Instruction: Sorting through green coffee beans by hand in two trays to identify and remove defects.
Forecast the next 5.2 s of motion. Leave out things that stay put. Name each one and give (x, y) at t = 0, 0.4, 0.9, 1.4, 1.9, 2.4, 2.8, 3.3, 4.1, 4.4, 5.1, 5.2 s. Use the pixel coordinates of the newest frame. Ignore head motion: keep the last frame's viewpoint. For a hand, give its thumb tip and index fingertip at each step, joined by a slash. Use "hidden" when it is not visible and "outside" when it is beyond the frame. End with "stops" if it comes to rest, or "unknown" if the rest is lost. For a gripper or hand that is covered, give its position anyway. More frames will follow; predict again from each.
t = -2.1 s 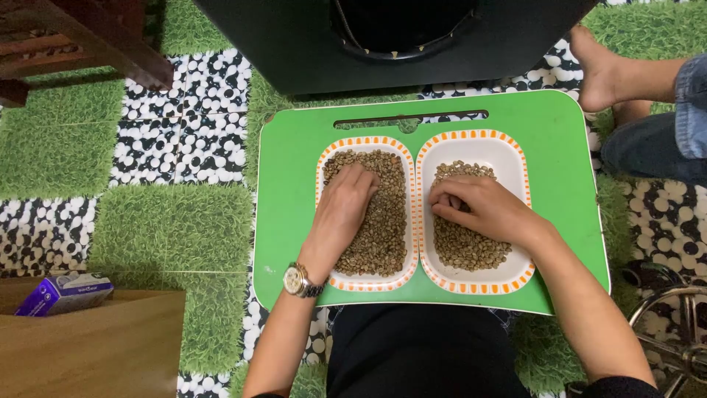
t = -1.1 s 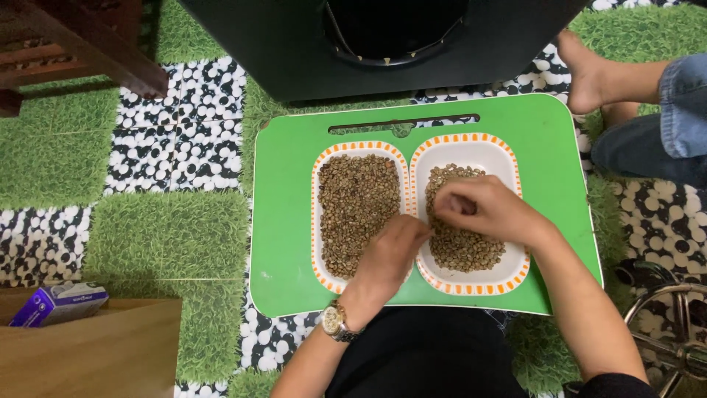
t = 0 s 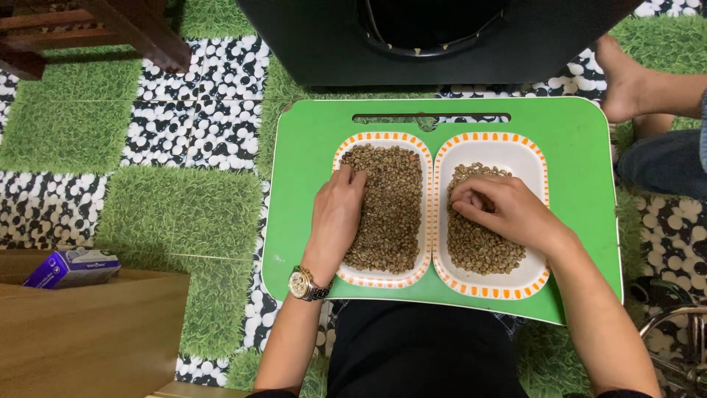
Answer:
green coffee bean: hidden hidden hidden (437, 225) (462, 232) (454, 229) (445, 243) hidden hidden hidden hidden hidden
left hand: (362, 190)/(361, 187) (365, 188)/(363, 189) (416, 234)/(428, 218) (435, 231)/(438, 223) (456, 230)/(463, 229) (452, 232)/(449, 229) (441, 249)/(439, 242) (385, 211)/(392, 199) (404, 229)/(405, 213) (385, 246)/(382, 242) (376, 206)/(399, 187) (372, 211)/(390, 198)
right hand: (462, 208)/(455, 201) (462, 208)/(454, 200) (451, 223)/(443, 216) (442, 231)/(441, 229) (473, 236)/(473, 219) (459, 240)/(457, 230) (464, 250)/(474, 231) (479, 239)/(485, 226) (470, 247)/(473, 238) stops

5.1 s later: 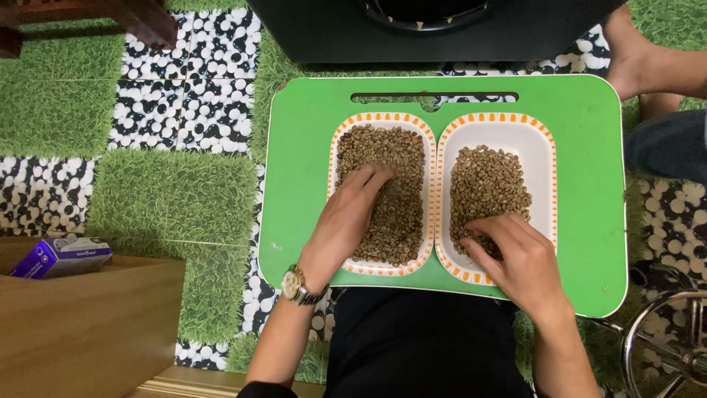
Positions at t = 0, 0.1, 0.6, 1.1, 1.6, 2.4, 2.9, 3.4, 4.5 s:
green coffee bean: hidden hidden hidden hidden (388, 204) (393, 208) (474, 220) (497, 211) hidden
left hand: (371, 196)/(396, 176) (367, 202)/(386, 188) (367, 206)/(386, 190) (362, 211)/(384, 195) (386, 212)/(386, 204) (389, 214)/(389, 210) (471, 223)/(472, 221) (495, 211)/(501, 210) (366, 207)/(369, 194)
right hand: (470, 237)/(472, 227) (467, 237)/(470, 226) (464, 242)/(467, 231) (464, 242)/(467, 232) (411, 229)/(411, 211) (437, 211)/(431, 208) (472, 230)/(477, 221) (497, 217)/(499, 214) (462, 229)/(462, 218)

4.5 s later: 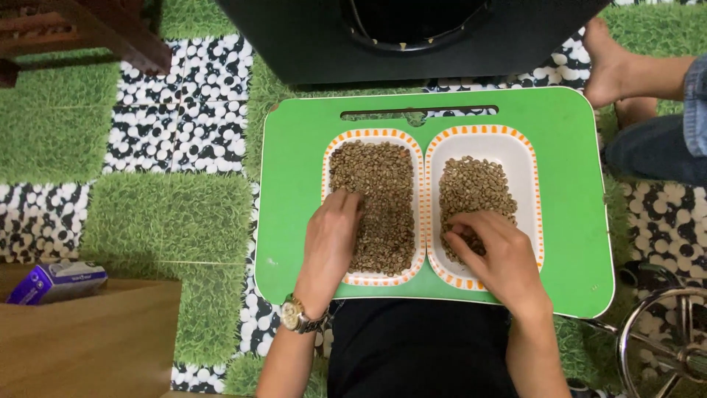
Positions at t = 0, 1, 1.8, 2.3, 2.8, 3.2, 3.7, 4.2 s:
green coffee bean: hidden hidden (455, 217) (460, 219) (462, 226) (468, 225) (477, 222) (483, 223)
left hand: (360, 215)/(362, 201) (372, 207)/(369, 205) (453, 226)/(455, 224) (455, 227)/(457, 226) (460, 234)/(456, 237) (465, 233)/(466, 235) (476, 227)/(473, 228) (483, 229)/(475, 235)
right hand: (452, 233)/(452, 223) (451, 235)/(451, 224) (452, 236)/(458, 222) (468, 230)/(468, 223) (464, 237)/(464, 226) (470, 235)/(472, 227) (474, 238)/(480, 223) (478, 238)/(481, 220)

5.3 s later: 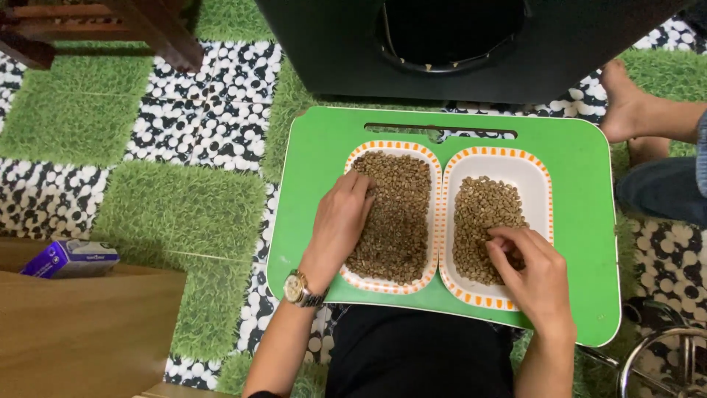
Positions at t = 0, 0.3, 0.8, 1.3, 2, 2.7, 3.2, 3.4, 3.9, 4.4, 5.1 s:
green coffee bean: hidden hidden hidden (485, 235) (504, 235) (500, 225) hidden hidden hidden hidden hidden
left hand: (370, 199)/(371, 186) (365, 189)/(374, 177) (373, 189)/(373, 186) (485, 238)/(480, 234) (498, 228)/(504, 241) (494, 229)/(498, 226) (493, 226)/(498, 212) (487, 231)/(488, 223) (380, 205)/(387, 194) (372, 198)/(385, 192) (403, 206)/(407, 208)
right hand: (491, 249)/(494, 232) (488, 248)/(492, 232) (487, 245)/(487, 236) (477, 247)/(486, 240) (500, 238)/(506, 235) (503, 230)/(503, 226) (519, 229)/(518, 228) (516, 230)/(516, 229) (505, 234)/(505, 233) (504, 236)/(503, 235) (493, 240)/(496, 237)

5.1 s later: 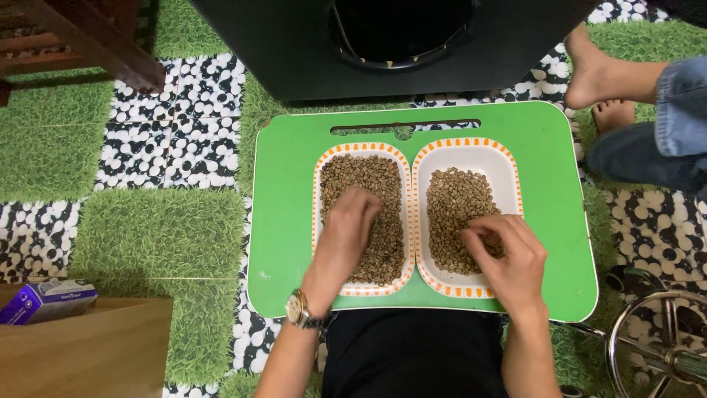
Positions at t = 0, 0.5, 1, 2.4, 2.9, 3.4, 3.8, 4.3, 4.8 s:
green coffee bean: hidden hidden hidden hidden hidden (412, 247) (412, 244) (445, 246) (441, 247)
left hand: (377, 204)/(381, 206) (436, 243)/(435, 239) (441, 245)/(442, 242) (345, 189)/(354, 184) (363, 209)/(365, 207) (409, 252)/(408, 245) (406, 253)/(410, 244) (441, 257)/(442, 248) (436, 259)/(437, 248)
right hand: (469, 228)/(471, 225) (437, 244)/(438, 236) (464, 235)/(464, 234) (461, 235)/(466, 227) (451, 239)/(453, 231) (412, 254)/(412, 246) (443, 246)/(445, 236) (445, 259)/(450, 244) (445, 261)/(447, 250)

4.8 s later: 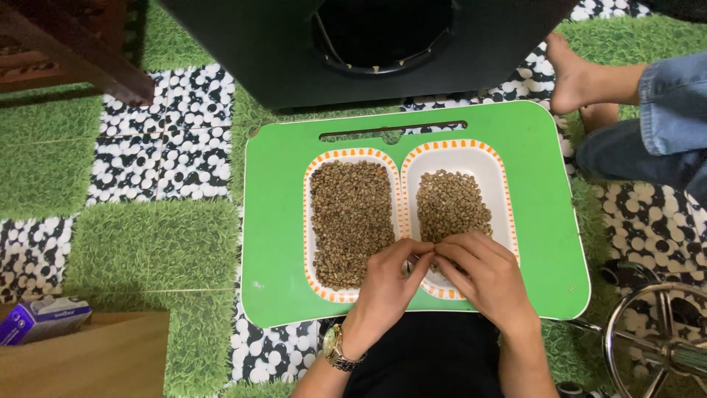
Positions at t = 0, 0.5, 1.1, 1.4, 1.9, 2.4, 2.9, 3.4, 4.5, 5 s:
green coffee bean: hidden hidden hidden hidden hidden hidden hidden hidden (386, 236) (405, 242)
left hand: (429, 260)/(430, 250) (426, 265)/(427, 254) (422, 259)/(418, 255) (348, 204)/(349, 190) (350, 198)/(357, 192) (345, 211)/(349, 198) (347, 207)/(351, 202) (348, 207)/(354, 205) (382, 242)/(381, 240) (400, 243)/(398, 242)
right hand: (438, 262)/(440, 251) (447, 255)/(446, 245) (432, 260)/(433, 252) (473, 217)/(475, 204) (454, 232)/(455, 218) (453, 232)/(453, 222) (448, 233)/(449, 223) (446, 232)/(446, 223) (422, 238)/(424, 233) (406, 249)/(408, 241)

